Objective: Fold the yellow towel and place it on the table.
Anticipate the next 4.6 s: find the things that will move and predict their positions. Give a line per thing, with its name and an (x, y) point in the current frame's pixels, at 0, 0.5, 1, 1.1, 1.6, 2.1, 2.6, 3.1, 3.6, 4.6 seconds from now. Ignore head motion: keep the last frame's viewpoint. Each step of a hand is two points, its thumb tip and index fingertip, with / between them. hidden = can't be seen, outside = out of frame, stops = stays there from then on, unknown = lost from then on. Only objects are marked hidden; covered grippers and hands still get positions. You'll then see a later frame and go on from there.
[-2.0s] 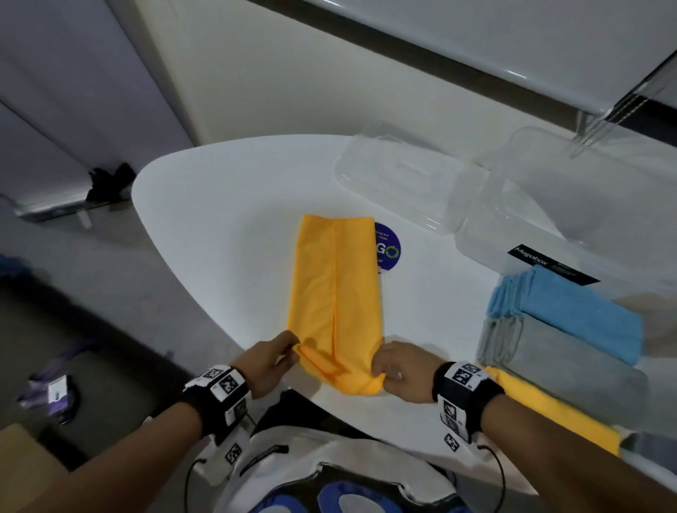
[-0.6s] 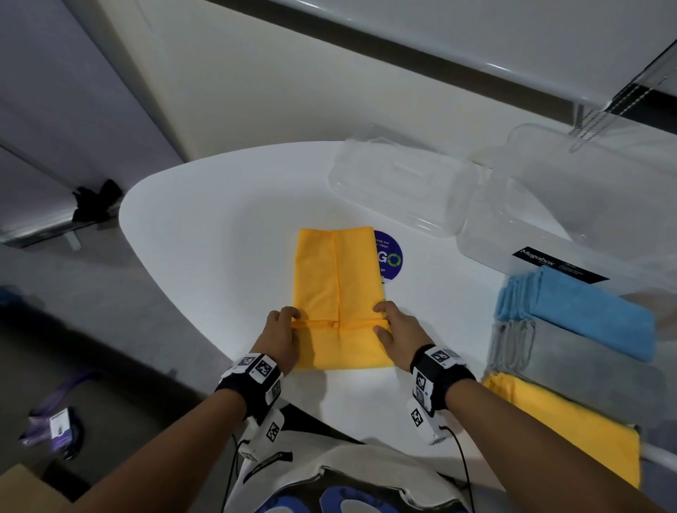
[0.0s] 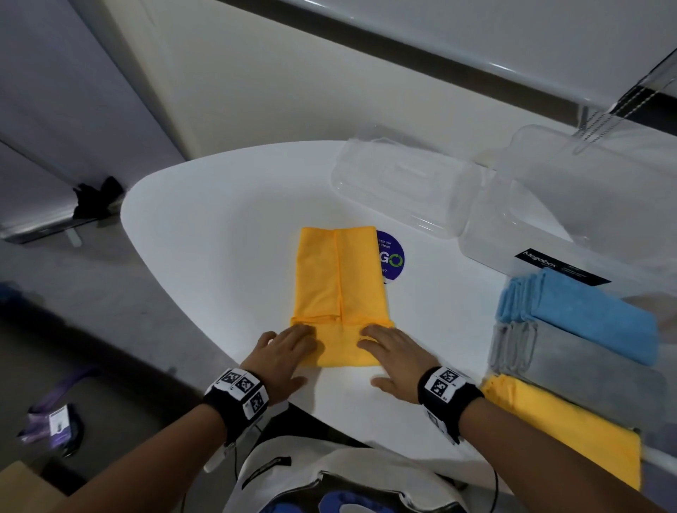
yellow towel: (341, 298) (344, 318) (344, 307) (344, 308) (342, 305) (347, 341) (352, 321) (351, 321) (345, 319) (345, 322)
left hand: (305, 385)/(313, 349) (299, 350)/(302, 347) (310, 329)/(302, 310) (305, 337)/(298, 310) (322, 365)/(326, 320) (306, 368)/(314, 346) (319, 299)/(316, 293) (336, 302)/(337, 290) (334, 301)/(343, 289) (315, 310)/(323, 291)
right hand: (373, 380)/(361, 345) (388, 364)/(377, 357) (382, 330)/(383, 305) (381, 331)/(385, 303) (368, 359)/(358, 323) (387, 380)/(373, 362) (393, 320)/(388, 306) (373, 322)/(369, 292) (361, 314)/(357, 284) (388, 339)/(379, 298)

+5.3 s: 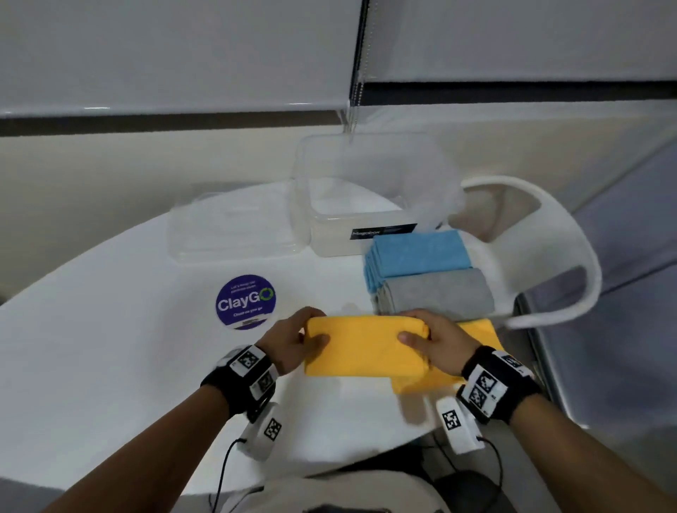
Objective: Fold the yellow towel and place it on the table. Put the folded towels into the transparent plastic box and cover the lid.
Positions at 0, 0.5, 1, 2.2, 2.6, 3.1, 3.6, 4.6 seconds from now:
yellow towel: (366, 345) (453, 345) (455, 349) hidden hidden (455, 350) (444, 361) (264, 266)
stack of folded yellow towels: (444, 365) (444, 365) (444, 365) hidden hidden (454, 360) (444, 372) (256, 268)
transparent plastic box: (376, 194) (376, 194) (376, 194) (217, 284) (211, 288) stops
left hand: (328, 336)/(326, 324) (414, 340)/(403, 317) (340, 221)/(323, 213) (105, 330)/(95, 331) (110, 308)/(79, 300) (434, 354)/(397, 325) (436, 359)/(399, 359) (256, 296)/(238, 173)
right hand: (398, 334)/(394, 319) (494, 336)/(501, 318) (467, 229)/(472, 219) (317, 300)/(331, 294) (327, 304)/(335, 305) (491, 307)/(512, 293) (471, 357)/(458, 349) (262, 242)/(243, 180)

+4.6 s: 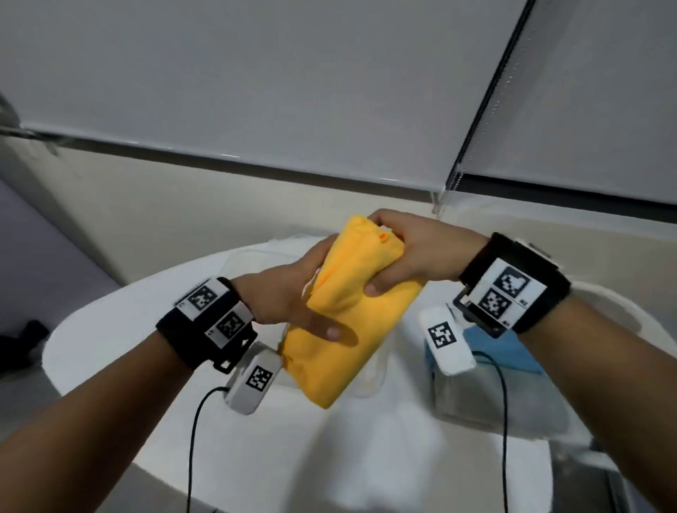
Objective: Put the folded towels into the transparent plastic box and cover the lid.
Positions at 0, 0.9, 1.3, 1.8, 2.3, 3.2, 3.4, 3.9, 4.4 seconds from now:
yellow towel: (354, 312) (268, 299) (269, 309) (263, 327) (258, 302) (255, 313) stops
stack of folded yellow towels: (347, 312) (268, 305) (269, 317) (262, 333) (260, 307) (257, 318) stops
stack of folded gray towels: (497, 400) (497, 400) (497, 400) (497, 400) (497, 400) (497, 400) (497, 400) (478, 403) (498, 383)
left hand: (346, 336)/(354, 234) (260, 278)/(267, 294) (237, 261)/(236, 256) (211, 315)/(228, 278) (256, 322)/(250, 318) (411, 309)/(399, 314) (475, 339)/(455, 326) (490, 403)/(459, 397) (511, 392)/(482, 357)
right hand: (363, 294)/(357, 240) (250, 282)/(260, 299) (261, 307)/(271, 313) (247, 323)/(261, 328) (266, 298)/(268, 283) (414, 269)/(407, 267) (507, 326)/(522, 306) (522, 399)/(513, 399) (559, 391)/(523, 373)

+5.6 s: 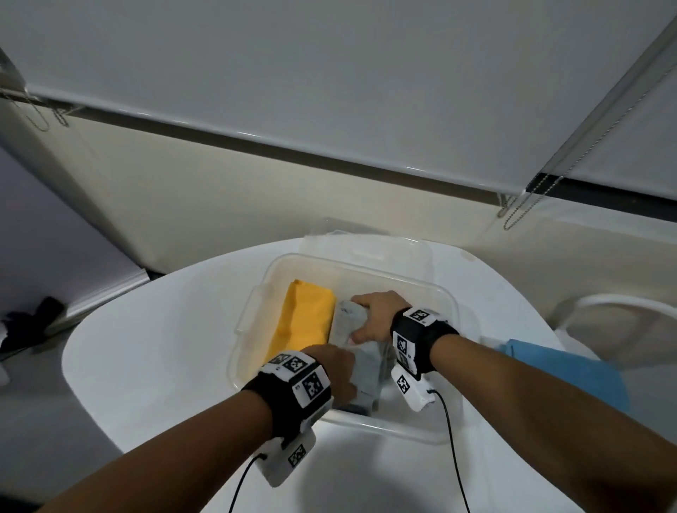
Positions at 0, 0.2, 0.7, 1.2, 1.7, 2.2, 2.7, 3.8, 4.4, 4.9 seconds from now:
stack of folded gray towels: (358, 354) (357, 350) (355, 361) (358, 356) (355, 353) (354, 351) (353, 346) (344, 349) stops
stack of folded blue towels: (566, 372) (566, 372) (566, 372) (566, 372) (566, 372) (566, 372) (566, 372) (548, 388) (493, 285) (399, 353)
left hand: (350, 383)/(342, 369) (366, 387)/(351, 384) (355, 400)/(351, 398) (357, 387)/(348, 369) (352, 371)/(337, 344) (352, 381)/(347, 338) (350, 375)/(346, 341) (557, 384)/(495, 366) (494, 343)/(438, 284) (392, 395)/(402, 375)
right hand: (347, 340)/(352, 304) (359, 323)/(367, 297) (360, 332)/(364, 318) (371, 325)/(390, 329) (347, 335)/(363, 350) (357, 347)/(359, 352) (355, 334)/(374, 331) (597, 391)/(578, 395) (560, 274)/(529, 240) (404, 327)/(400, 302)

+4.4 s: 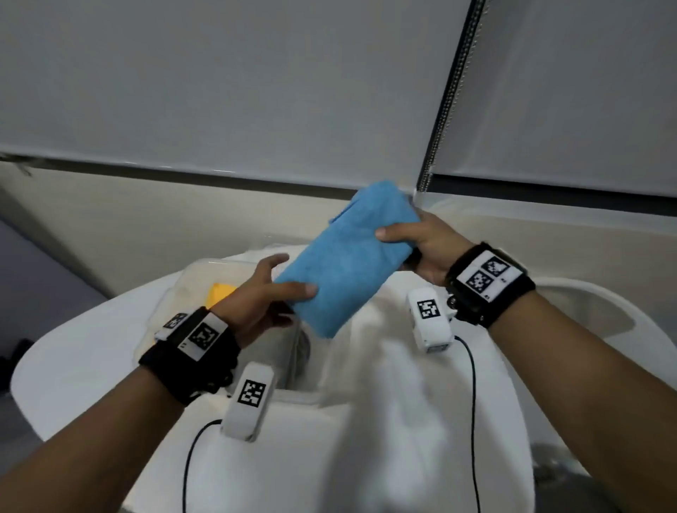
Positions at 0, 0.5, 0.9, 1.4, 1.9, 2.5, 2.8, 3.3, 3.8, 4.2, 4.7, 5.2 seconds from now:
stack of folded blue towels: (348, 259) (298, 334) (305, 342) (303, 340) (308, 348) (308, 349) (307, 348) (312, 340) stops
left hand: (317, 295)/(303, 263) (282, 367)/(297, 351) (301, 357)/(292, 344) (264, 331)/(285, 300) (243, 339)/(246, 336) (251, 346)/(254, 339) (256, 335)/(271, 319) (223, 225)/(218, 233) (221, 249)/(222, 252) (242, 261)/(241, 256) (241, 261)/(241, 253) (233, 247)/(237, 238)
right hand: (374, 239)/(369, 219) (293, 308)/(298, 290) (308, 315)/(308, 285) (293, 358)/(290, 310) (295, 359)/(300, 317) (298, 373)/(296, 359) (292, 336)/(295, 327) (324, 241)/(325, 244) (350, 272)/(364, 265) (344, 279)/(364, 271) (346, 278)/(363, 271) (355, 259)/(359, 251)

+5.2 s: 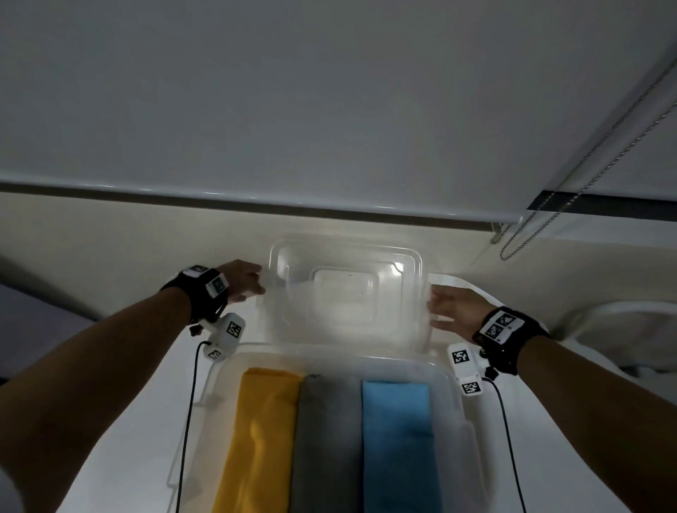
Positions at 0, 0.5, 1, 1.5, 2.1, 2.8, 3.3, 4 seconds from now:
yellow towel: (261, 444) (261, 444) (261, 444) (261, 444) (261, 444) (314, 436) (368, 400) (415, 355)
stack of folded yellow towels: (260, 446) (260, 446) (260, 446) (260, 446) (260, 446) (313, 441) (368, 407) (414, 364)
stack of folded gray towels: (329, 447) (329, 447) (329, 447) (329, 447) (329, 447) (379, 435) (438, 412) (477, 365)
stack of folded blue towels: (400, 450) (400, 450) (400, 450) (400, 450) (400, 450) (459, 453) (520, 425) (547, 370)
transparent plastic box: (330, 440) (330, 440) (330, 440) (330, 440) (330, 440) (387, 446) (442, 422) (479, 378)
transparent plastic lid: (346, 294) (336, 265) (329, 247) (329, 470) (387, 458) (394, 441) (455, 399) (485, 341)
left hand: (261, 293)/(262, 275) (228, 285)/(238, 248) (161, 233)/(155, 205) (199, 431)/(184, 378) (269, 439)/(254, 390) (270, 412)/(249, 404) (340, 366)/(316, 340) (396, 349)/(361, 306)
right hand: (427, 306)/(428, 291) (443, 292)/(442, 262) (500, 276)/(500, 232) (454, 449)/(468, 435) (501, 437)/(511, 407) (511, 434)/(522, 421) (559, 411)/(588, 374) (574, 388)/(590, 348)

